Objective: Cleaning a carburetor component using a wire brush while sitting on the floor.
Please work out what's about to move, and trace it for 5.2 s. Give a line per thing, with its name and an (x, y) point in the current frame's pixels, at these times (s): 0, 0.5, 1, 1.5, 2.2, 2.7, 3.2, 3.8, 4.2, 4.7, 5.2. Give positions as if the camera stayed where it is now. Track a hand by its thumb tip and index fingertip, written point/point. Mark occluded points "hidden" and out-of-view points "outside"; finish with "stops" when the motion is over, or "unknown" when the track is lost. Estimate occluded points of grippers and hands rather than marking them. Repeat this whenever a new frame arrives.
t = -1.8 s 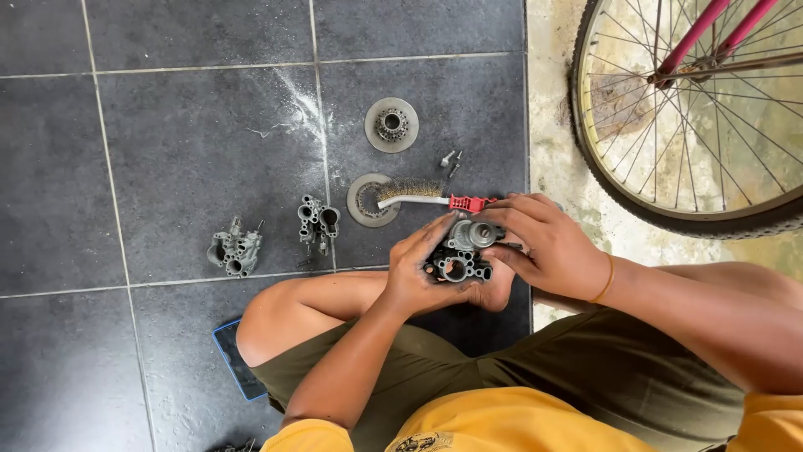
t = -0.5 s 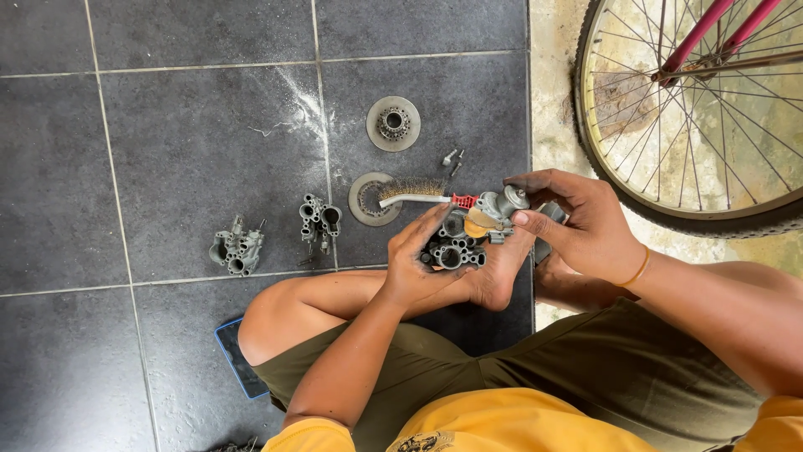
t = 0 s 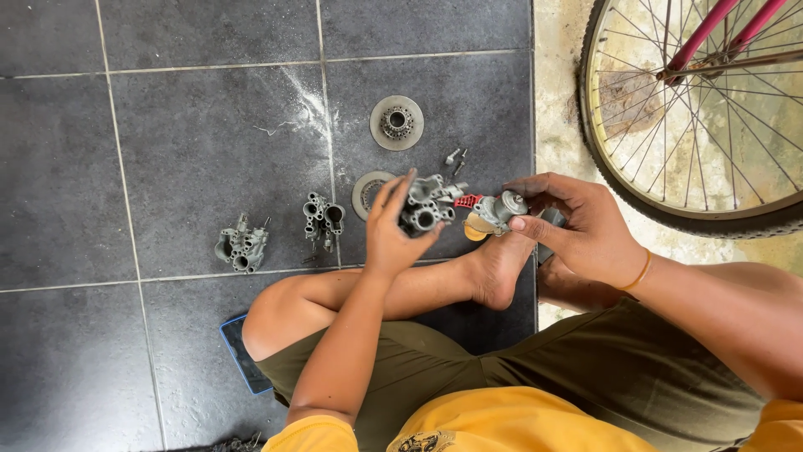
gray metal carburetor body: (428, 205) (362, 160) (354, 159) stops
carburetor cover with yellow float: (493, 216) (502, 214) (512, 212) (511, 217) (474, 213) (439, 177) (426, 185) (428, 194) (450, 197) (448, 201) (428, 204)
wire brush with red handle: (457, 200) (457, 200) (457, 200) (457, 200) (457, 200) (465, 199) (482, 210) (537, 205) (492, 214) (485, 214) (484, 220)
left hand: (441, 223)/(415, 170) (377, 169)/(343, 141) (367, 172)/(331, 147) (378, 161)/(334, 137) (486, 230)/(479, 204) (430, 176)/(429, 176) (410, 176)/(421, 180) (423, 189)/(429, 180) (440, 191)/(433, 175) (439, 197)/(447, 183) (405, 196)/(424, 202)
right hand: (509, 224)/(509, 194) (522, 224)/(519, 195) (530, 223)/(528, 193) (528, 229)/(525, 195) (497, 220)/(492, 174) (476, 221)/(478, 193) (502, 229)/(505, 209) (569, 247)/(553, 208) (520, 255)/(500, 211) (514, 251)/(492, 210) (510, 261)/(491, 217)

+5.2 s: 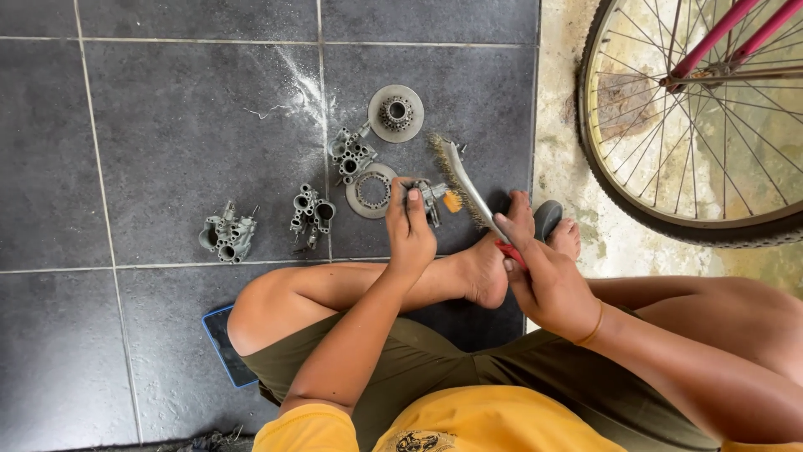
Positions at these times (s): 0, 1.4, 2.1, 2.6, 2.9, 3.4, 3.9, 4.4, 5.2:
carburetor cover with yellow float: (430, 198) (447, 240) (447, 236) (449, 240) (448, 235) (453, 237) (448, 227) stops
wire brush with red handle: (488, 218) (561, 211) (561, 212) (545, 219) (541, 225) (555, 231) (538, 216) (537, 237) (537, 214)
left hand: (406, 189)/(426, 197) (446, 221)/(457, 226) (447, 218)/(453, 217) (449, 222)/(455, 222) (446, 221)/(453, 218) (450, 221)/(456, 218) (451, 212)/(453, 212) (446, 215)/(443, 224) (443, 211)/(438, 220)
right hand: (513, 262)/(498, 216) (589, 202)/(598, 197) (594, 194)/(594, 191) (573, 203)/(566, 196) (566, 211)/(565, 209) (585, 209)/(583, 206) (566, 197)/(572, 196) (558, 234)/(567, 223) (566, 203)/(573, 203)

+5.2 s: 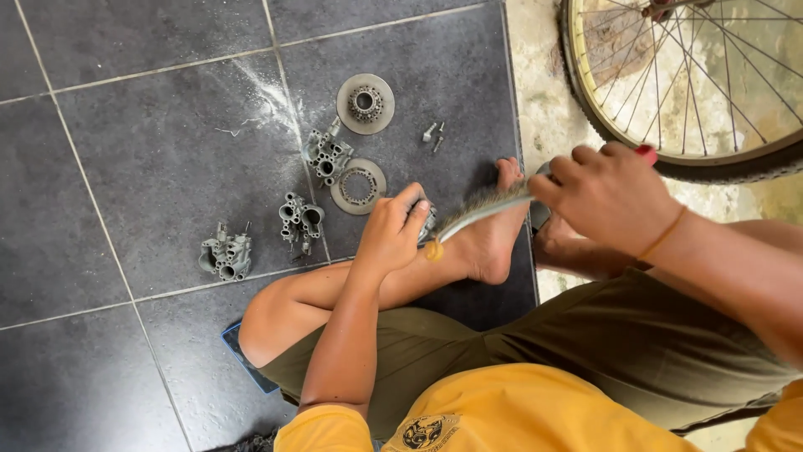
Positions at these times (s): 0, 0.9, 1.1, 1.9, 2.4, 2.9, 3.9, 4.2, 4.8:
carburetor cover with yellow float: (425, 226) (412, 211) (414, 213) (423, 226) (431, 227) (432, 227) (410, 226) (415, 225) (419, 217)
wire brush with red handle: (524, 196) (518, 203) (519, 205) (531, 202) (516, 215) (531, 180) (477, 231) (472, 225) (493, 217)
left hand: (423, 208)/(419, 217) (402, 191)/(412, 198) (403, 193)/(414, 201) (422, 210)/(429, 212) (428, 211)/(436, 209) (428, 210)/(439, 211) (406, 225)/(415, 217) (415, 224)/(419, 212) (412, 226)/(425, 210)
right hand: (555, 179)/(561, 178) (555, 201)/(557, 195) (557, 196)/(558, 194) (560, 178)/(567, 181) (545, 193)/(544, 193) (559, 152)/(552, 149) (489, 250)/(504, 244) (477, 252)/(499, 247) (491, 237)/(506, 243)

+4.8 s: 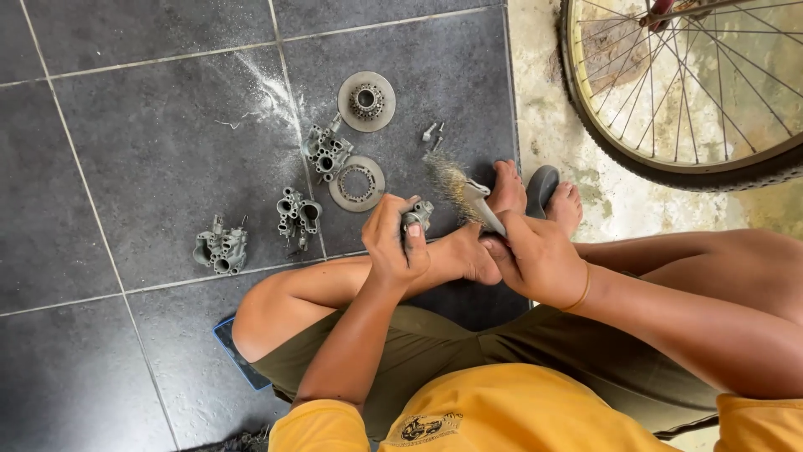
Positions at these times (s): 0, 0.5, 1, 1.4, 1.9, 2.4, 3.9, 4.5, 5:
carburetor cover with yellow float: (418, 216) (415, 226) (350, 222) (383, 230) (365, 206) (342, 215) (427, 229) (420, 220) (414, 217)
wire brush with red handle: (489, 217) (466, 228) (461, 233) (460, 225) (467, 232) (465, 233) (492, 258) (495, 213) (503, 186)
left hand: (411, 224)/(423, 209) (411, 228)/(420, 220) (329, 229)/(352, 217) (376, 233)/(381, 209) (350, 210)/(372, 199) (331, 219)/(333, 194) (412, 201)/(441, 220) (404, 203)/(432, 221) (398, 191)/(415, 190)
right hand: (487, 238)/(502, 243) (469, 252)/(488, 249) (472, 253)/(488, 261) (473, 244)/(481, 238) (479, 254)/(498, 256) (476, 253)/(485, 251) (503, 268)/(510, 244) (505, 221)/(515, 198) (519, 194)/(521, 191)

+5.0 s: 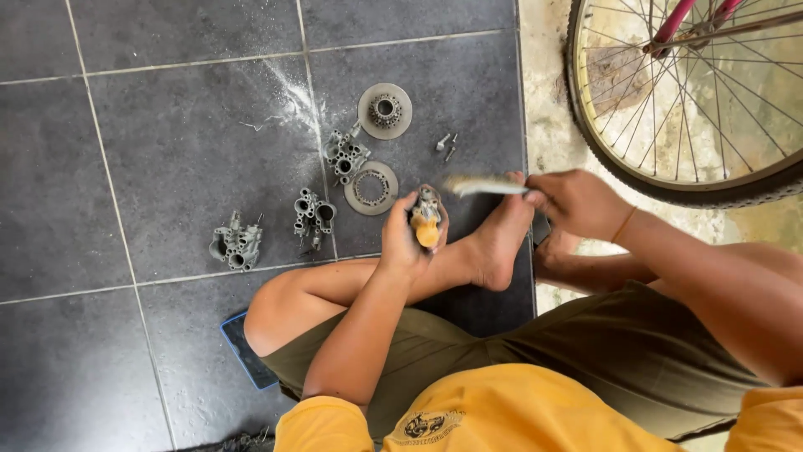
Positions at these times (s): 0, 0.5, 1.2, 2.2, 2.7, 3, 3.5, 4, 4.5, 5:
carburetor cover with yellow float: (427, 217) (433, 214) (433, 207) (444, 216) (442, 210) (447, 213) (433, 202) (431, 196) (433, 197) (427, 201)
wire brush with red handle: (514, 188) (499, 205) (517, 218) (509, 228) (515, 202) (505, 224) (508, 202) (542, 152) (516, 202) (519, 191)
left hand: (413, 191)/(429, 191) (417, 179)/(438, 188) (426, 189)/(450, 190) (449, 190)/(465, 201) (441, 194)/(459, 205) (441, 207)/(463, 207) (422, 205)/(447, 193) (419, 200)/(442, 195) (418, 198)/(440, 188) (419, 200)/(441, 199)
right hand: (530, 195)/(531, 193) (518, 210)/(516, 217) (535, 223)/(540, 202) (518, 238)/(531, 218) (531, 208)/(536, 188) (509, 233)/(523, 212) (527, 208)/(536, 189) (556, 157)/(573, 148) (533, 209)/(545, 196) (530, 200)/(541, 189)

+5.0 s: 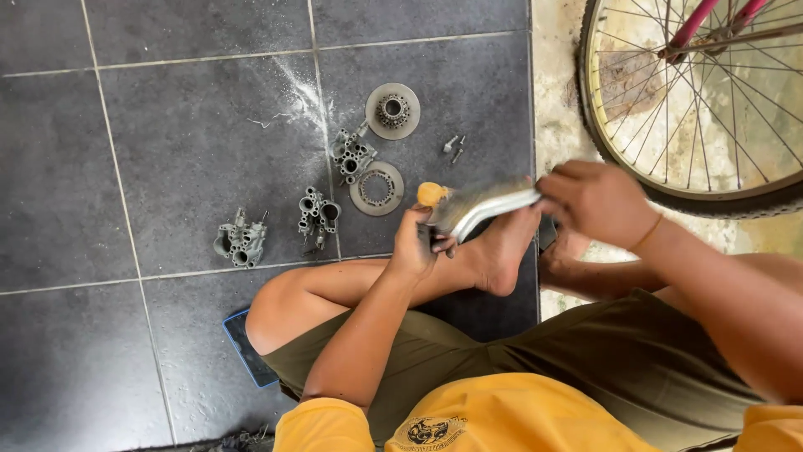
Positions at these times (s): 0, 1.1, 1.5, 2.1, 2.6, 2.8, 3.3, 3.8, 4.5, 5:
wire brush with red handle: (526, 196) (491, 233) (512, 221) (505, 221) (525, 187) (522, 202) (509, 224) (501, 230) (550, 171) (542, 187)
left hand: (424, 203)/(447, 202) (452, 206)/(490, 180) (439, 199)/(446, 184) (478, 239)/(498, 210) (420, 199)/(445, 205) (418, 193)/(439, 191) (436, 196)/(461, 188) (446, 204)/(460, 192) (426, 206)/(455, 198) (428, 204)/(449, 198)
right hand: (537, 205)/(548, 194) (504, 237)/(520, 217) (522, 234)/(529, 217) (511, 226)/(528, 210) (530, 202)/(543, 188) (529, 216)/(545, 204) (523, 225)/(541, 213) (514, 234)/(529, 217) (553, 187)/(568, 175) (549, 202)/(564, 191)

